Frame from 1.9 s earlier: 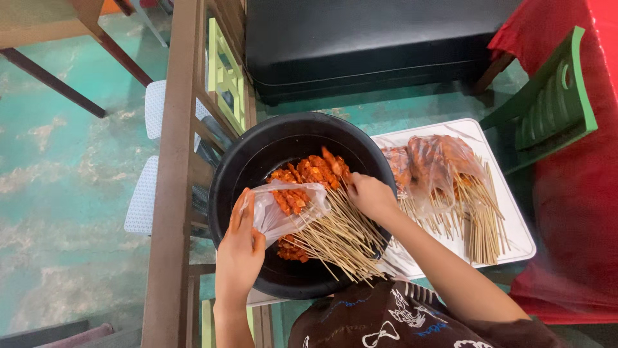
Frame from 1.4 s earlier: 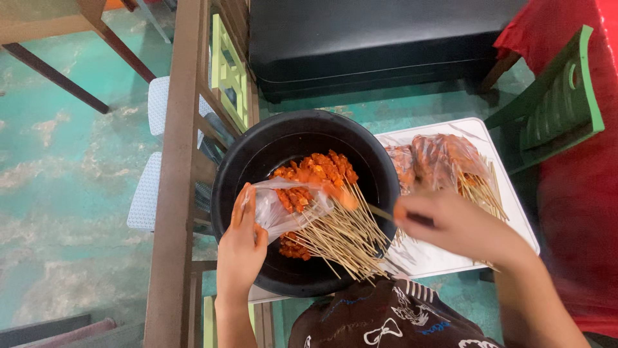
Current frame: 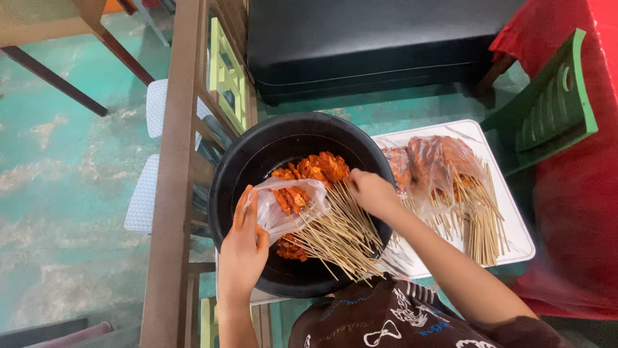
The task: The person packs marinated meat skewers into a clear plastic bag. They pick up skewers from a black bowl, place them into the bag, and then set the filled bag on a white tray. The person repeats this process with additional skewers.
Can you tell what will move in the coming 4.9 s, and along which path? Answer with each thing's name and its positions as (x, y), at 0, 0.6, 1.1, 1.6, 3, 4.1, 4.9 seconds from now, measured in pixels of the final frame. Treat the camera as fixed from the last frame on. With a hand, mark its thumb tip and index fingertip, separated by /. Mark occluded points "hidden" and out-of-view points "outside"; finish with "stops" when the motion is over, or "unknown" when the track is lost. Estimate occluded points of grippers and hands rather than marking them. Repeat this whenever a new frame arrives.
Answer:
marinated meat skewer: (339, 168) (311, 218) (286, 202) hidden hidden hidden hidden
marinated meat skewer: hidden hidden hidden (324, 179) (294, 198) hidden hidden
right hand: (349, 184)/(355, 182) (337, 238)/(340, 234) (296, 221)/(305, 218) (337, 207)/(345, 207) (308, 213)/(318, 213) (366, 228)/(371, 226) (339, 188)/(347, 188)

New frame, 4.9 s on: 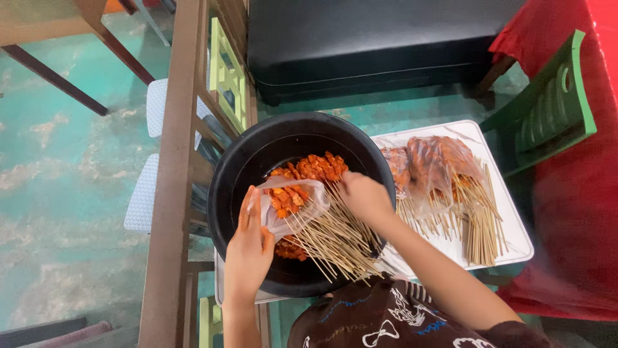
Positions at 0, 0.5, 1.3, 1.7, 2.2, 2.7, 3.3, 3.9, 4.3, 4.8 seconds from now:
marinated meat skewer: (335, 168) (332, 162) (289, 198) hidden hidden hidden hidden hidden hidden hidden
marinated meat skewer: hidden hidden hidden hidden (346, 175) (348, 158) (287, 207) hidden hidden hidden
marinated meat skewer: hidden hidden hidden hidden hidden hidden hidden hidden (338, 174) (326, 161)
left hand: (261, 231)/(254, 190) (261, 231)/(253, 190) (265, 229)/(258, 189) (260, 231)/(253, 191) (261, 228)/(253, 187) (261, 229)/(253, 189) (259, 229)/(252, 189) (259, 231)/(254, 192) (263, 234)/(266, 204) (260, 228)/(253, 196)
right hand: (337, 187)/(345, 187) (350, 189)/(355, 189) (307, 220)/(312, 219) (337, 187)/(344, 188) (362, 194)/(363, 193) (367, 193)/(374, 193) (322, 236)/(326, 236) (318, 204)/(323, 204) (342, 199)/(351, 199) (356, 194)/(365, 196)

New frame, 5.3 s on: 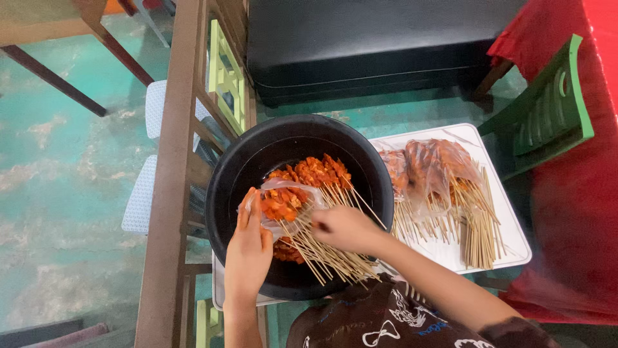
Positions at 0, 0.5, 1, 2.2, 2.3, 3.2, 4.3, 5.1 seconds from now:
marinated meat skewer: hidden hidden hidden hidden hidden (335, 180) (300, 193) hidden
left hand: (259, 228)/(253, 190) (259, 230)/(254, 191) (259, 231)/(254, 192) (268, 230)/(264, 192) (268, 230)/(264, 191) (264, 229)/(262, 188) (265, 233)/(263, 193) (266, 229)/(266, 200)
right hand: (317, 232)/(321, 234) (327, 204)/(332, 203) (361, 204)/(366, 201) (334, 226)/(341, 227) (327, 224)/(334, 224) (350, 201)/(356, 201) (330, 215)/(336, 214) (335, 202)/(346, 201)

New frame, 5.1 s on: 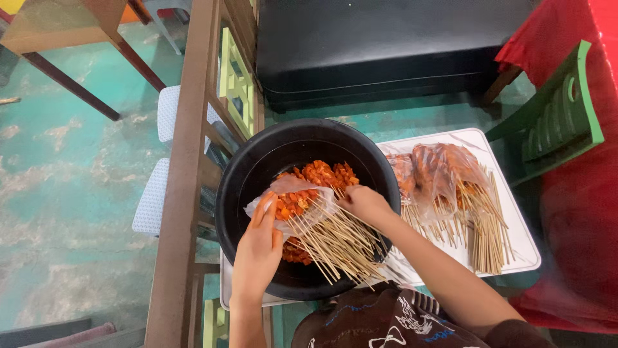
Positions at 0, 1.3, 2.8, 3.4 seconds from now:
marinated meat skewer: (331, 182) (299, 202) hidden hidden
marinated meat skewer: hidden hidden (332, 180) (340, 202)
right hand: (341, 204)/(352, 203) (325, 218)/(331, 214) (345, 192)/(349, 191) (392, 226)/(404, 228)

